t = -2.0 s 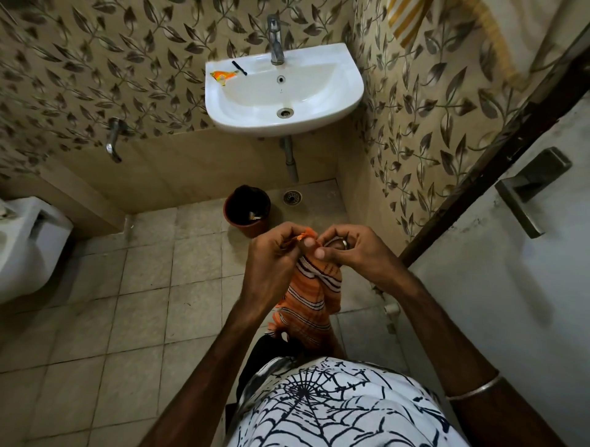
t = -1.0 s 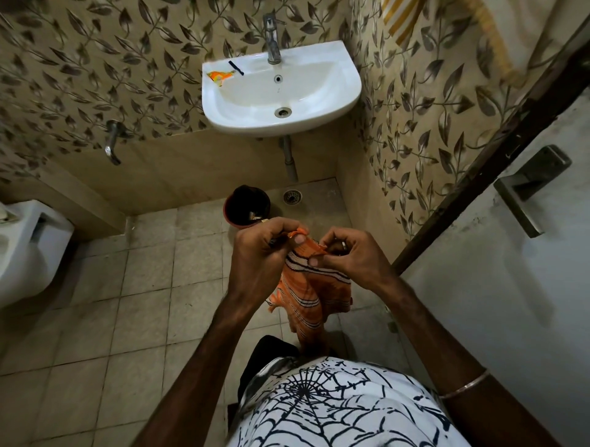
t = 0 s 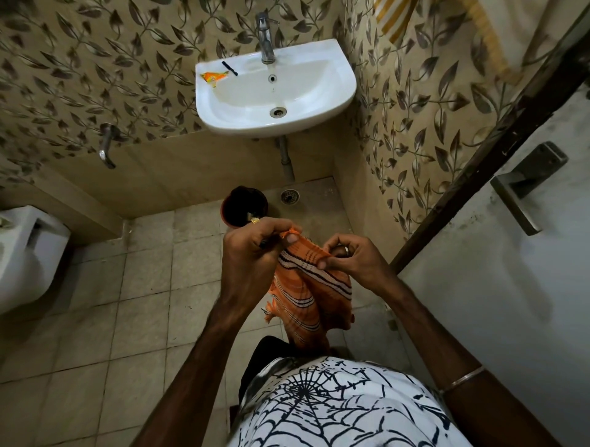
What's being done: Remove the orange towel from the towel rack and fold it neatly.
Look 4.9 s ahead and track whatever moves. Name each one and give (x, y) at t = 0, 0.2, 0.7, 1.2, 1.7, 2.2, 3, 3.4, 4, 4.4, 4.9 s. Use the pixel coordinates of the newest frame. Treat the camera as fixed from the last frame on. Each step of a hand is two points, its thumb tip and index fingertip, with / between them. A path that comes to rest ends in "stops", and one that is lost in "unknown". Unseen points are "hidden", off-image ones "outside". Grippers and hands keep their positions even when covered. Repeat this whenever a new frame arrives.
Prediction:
orange plaid towel: (309, 288) (307, 288) (302, 294) (304, 300) (300, 299) (302, 295) (310, 305) (308, 305) (298, 299) (307, 309) (306, 307)
left hand: (290, 230)/(293, 223) (283, 230)/(288, 222) (273, 222)/(281, 221) (309, 261)/(303, 254) (293, 253)/(291, 245) (283, 243)/(277, 239) (314, 264)/(314, 259) (306, 263)/(306, 257) (283, 260)/(283, 243) (319, 281)/(313, 260) (305, 265)/(304, 258)
right hand: (316, 265)/(322, 255) (313, 262)/(320, 253) (298, 267)/(307, 256) (306, 269)/(308, 254) (313, 256)/(313, 259) (319, 262)/(318, 260) (323, 260)/(317, 265) (322, 265)/(317, 267) (321, 267)/(318, 265) (312, 270)/(312, 270) (330, 271)/(320, 274)

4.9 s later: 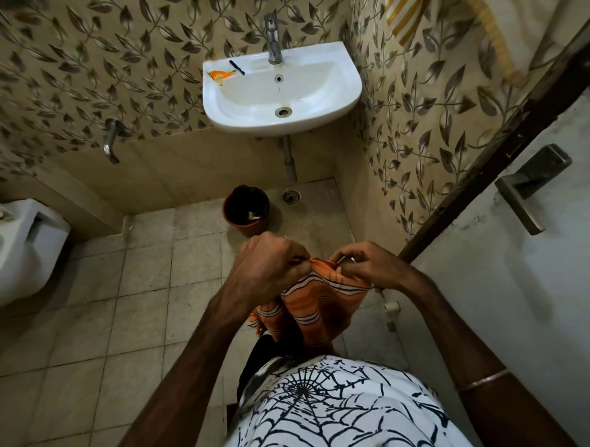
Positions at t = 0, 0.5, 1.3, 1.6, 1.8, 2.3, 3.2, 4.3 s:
orange plaid towel: (313, 300) (308, 300) (317, 307) (312, 303) (311, 304) (308, 294) (326, 295) (313, 290)
left hand: (314, 258)/(312, 252) (291, 252)/(289, 246) (333, 275)/(327, 257) (320, 266)/(320, 258) (312, 260)/(313, 252) (298, 254)/(295, 246) (317, 257)/(321, 250) (293, 250)/(297, 240)
right hand: (336, 266)/(328, 269) (336, 261)/(333, 264) (326, 269)/(324, 267) (335, 258)/(328, 268) (337, 271)/(330, 269) (337, 265)/(337, 263) (346, 264)/(344, 268) (350, 269)/(349, 265)

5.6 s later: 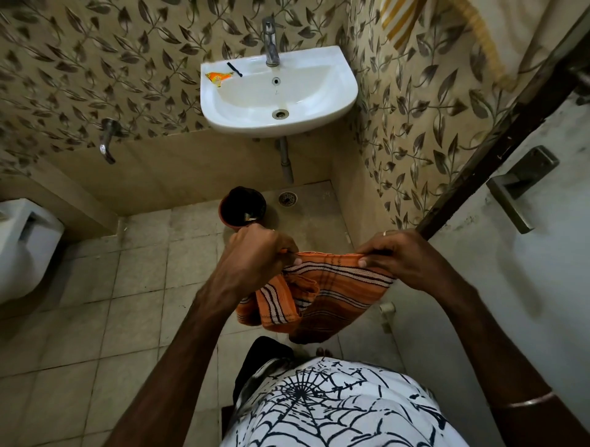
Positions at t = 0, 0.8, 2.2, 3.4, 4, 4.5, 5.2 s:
orange plaid towel: (313, 290) (307, 284) (310, 295) (321, 293) (304, 272) (292, 263) (295, 261)
left hand: (300, 254)/(301, 245) (284, 240)/(279, 232) (287, 252)/(280, 253) (309, 244)/(315, 230) (275, 218)/(285, 214) (239, 206)/(249, 200) (212, 208)/(221, 200)
right hand: (362, 263)/(355, 253) (370, 247)/(366, 245) (316, 253)/(310, 250) (313, 242)/(324, 243) (326, 261)/(329, 260) (352, 271)/(357, 262) (381, 218)/(384, 212)

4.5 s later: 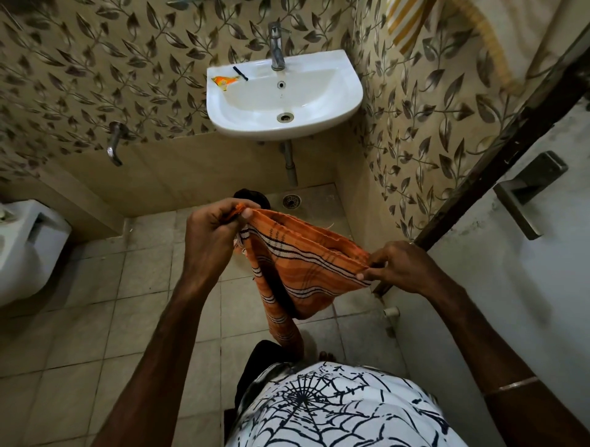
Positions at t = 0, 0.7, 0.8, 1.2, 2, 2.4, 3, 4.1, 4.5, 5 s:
orange plaid towel: (297, 267) (300, 265) (302, 264) (311, 249) (307, 247) (296, 240) (294, 241) (294, 209) (285, 224) (300, 187)
left hand: (245, 210)/(255, 205) (218, 212)/(227, 204) (216, 208)/(225, 203) (218, 192)/(226, 186) (216, 176)/(224, 169) (211, 169)/(219, 160) (225, 179)/(234, 171) (278, 156)/(283, 134) (265, 153)/(259, 130) (287, 197)/(286, 166)
right hand: (357, 276)/(362, 266) (387, 223)/(390, 217) (386, 218)/(389, 213) (393, 204)/(391, 202) (386, 212)/(391, 208) (373, 226)/(331, 196) (355, 230)/(310, 182) (306, 140)/(309, 110) (297, 150)/(290, 144) (293, 59)/(283, 60)

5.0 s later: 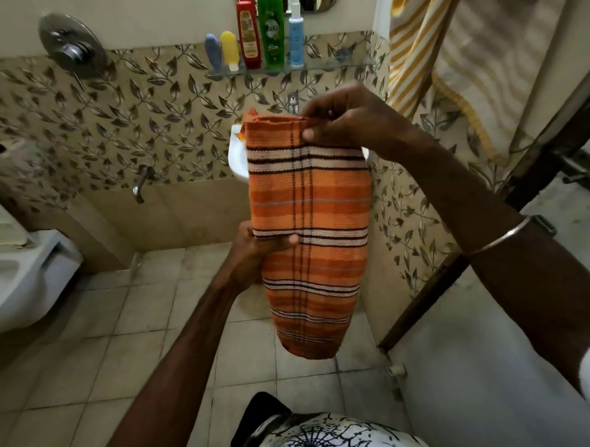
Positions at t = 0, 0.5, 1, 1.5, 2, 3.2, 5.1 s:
orange plaid towel: (309, 235) (312, 255) (301, 234) (318, 246) (297, 240) (317, 127) outside
left hand: (296, 243)/(298, 216) (300, 199)/(295, 184) (278, 170)/(276, 162) (289, 212)/(301, 202) (283, 203)/(282, 183) (285, 70)/(296, 50) outside
right hand: (309, 133)/(301, 133) (362, 154)/(351, 161) (337, 198)/(328, 195) (355, 144)/(338, 146) (328, 197)/(319, 194) (349, 75)/(357, 44) unknown

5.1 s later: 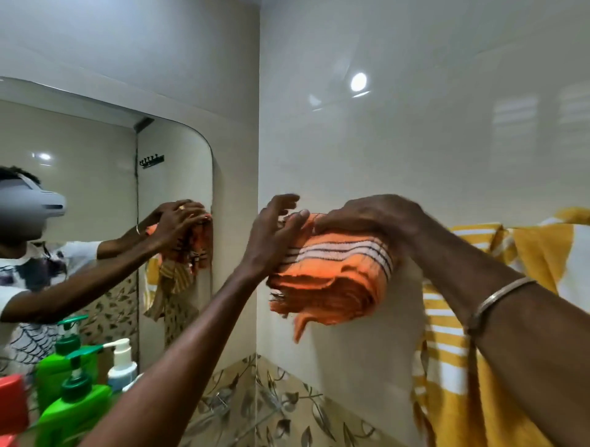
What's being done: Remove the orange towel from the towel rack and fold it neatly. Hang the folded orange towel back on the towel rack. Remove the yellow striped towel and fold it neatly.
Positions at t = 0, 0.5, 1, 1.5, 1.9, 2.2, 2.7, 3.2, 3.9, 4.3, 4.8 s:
orange plaid towel: (327, 272) (326, 265) (322, 268) (339, 265) stops
yellow and white striped towel: (498, 346) (498, 346) (498, 346) outside outside outside hidden hidden hidden hidden hidden
left hand: (305, 213)/(300, 202) (268, 274)/(272, 252) (253, 274)/(248, 273) (255, 287)/(245, 274) (352, 289)/(340, 272) outside/(541, 297) unknown

